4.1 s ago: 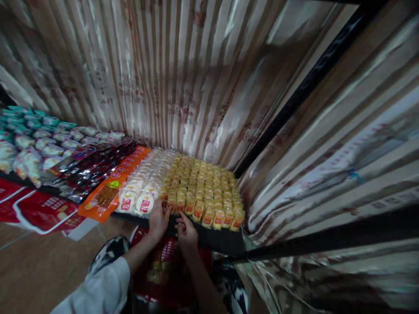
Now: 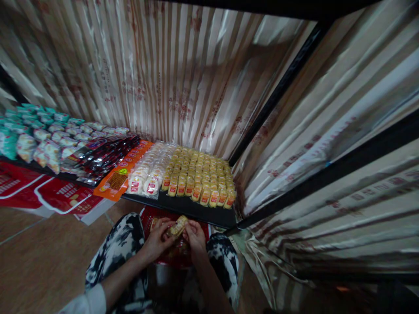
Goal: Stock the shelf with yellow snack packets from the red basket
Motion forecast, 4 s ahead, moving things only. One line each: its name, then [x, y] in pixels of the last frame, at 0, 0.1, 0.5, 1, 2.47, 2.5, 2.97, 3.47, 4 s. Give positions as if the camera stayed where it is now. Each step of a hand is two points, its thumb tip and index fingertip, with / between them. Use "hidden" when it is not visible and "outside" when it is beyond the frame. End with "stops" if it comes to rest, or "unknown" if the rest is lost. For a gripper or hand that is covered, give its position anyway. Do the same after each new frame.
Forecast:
yellow snack packet: [178, 226] [178, 226] [175, 223] [176, 225] [191, 193] [191, 193] [190, 192] stops
left hand: [173, 237]/[177, 224] [175, 239]/[177, 225] [168, 224]/[171, 230] [174, 223]/[170, 220] [190, 195]/[191, 188] [190, 194]/[191, 187] [187, 197]/[187, 187] [186, 201]/[190, 195] [174, 220]/[180, 221]
right hand: [185, 221]/[187, 223] [185, 221]/[187, 223] [185, 221]/[187, 218] [183, 226]/[185, 222] [192, 202]/[193, 198] [192, 202]/[193, 198] [193, 204]/[194, 200] [192, 204]/[192, 197] [177, 232]/[172, 228]

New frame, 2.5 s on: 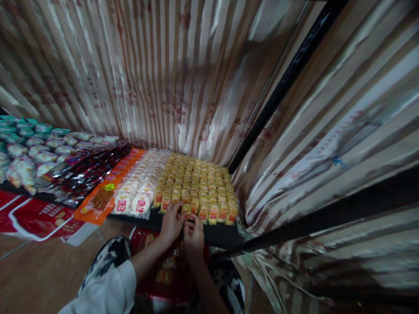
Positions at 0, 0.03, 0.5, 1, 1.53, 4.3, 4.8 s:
yellow snack packet: hidden hidden hidden hidden hidden [170, 271] [177, 264]
left hand: [184, 213]/[185, 203] [184, 212]/[185, 203] [181, 216]/[180, 203] [180, 220]/[185, 213] [166, 244]/[173, 245] [164, 272]/[166, 272] [170, 277]/[168, 273]
right hand: [186, 222]/[189, 215] [186, 222]/[189, 215] [188, 223]/[190, 218] [187, 223]/[187, 214] [171, 259]/[165, 252] unknown

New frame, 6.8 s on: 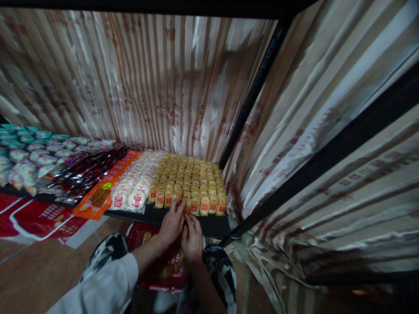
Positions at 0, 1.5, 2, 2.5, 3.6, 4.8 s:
yellow snack packet: hidden hidden hidden [156, 266] [157, 242] [161, 207]

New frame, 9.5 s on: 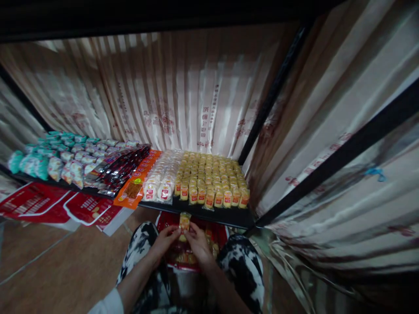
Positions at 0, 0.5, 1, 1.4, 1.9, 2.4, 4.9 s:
yellow snack packet: [184, 225] [189, 219] [176, 202] [177, 194] stops
left hand: [182, 229]/[182, 231] [184, 226]/[184, 225] [176, 209]/[175, 207] [173, 199]/[172, 196] [174, 196]/[174, 193] [175, 196]/[176, 194] unknown
right hand: [183, 229]/[182, 224] [188, 222]/[189, 216] [184, 210]/[183, 206] [180, 206]/[178, 198] [183, 205]/[180, 197] [182, 206]/[181, 195] [189, 227]/[190, 224]

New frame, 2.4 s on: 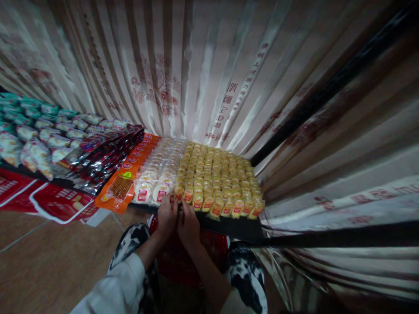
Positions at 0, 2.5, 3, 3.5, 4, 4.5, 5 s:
yellow snack packet: hidden hidden [182, 251] [174, 219] [176, 201] stops
right hand: [182, 213]/[181, 199] [187, 232]/[187, 228] [192, 254]/[188, 232] [184, 238]/[182, 222] [181, 221]/[176, 207] [184, 218]/[180, 206] [186, 238]/[179, 231]

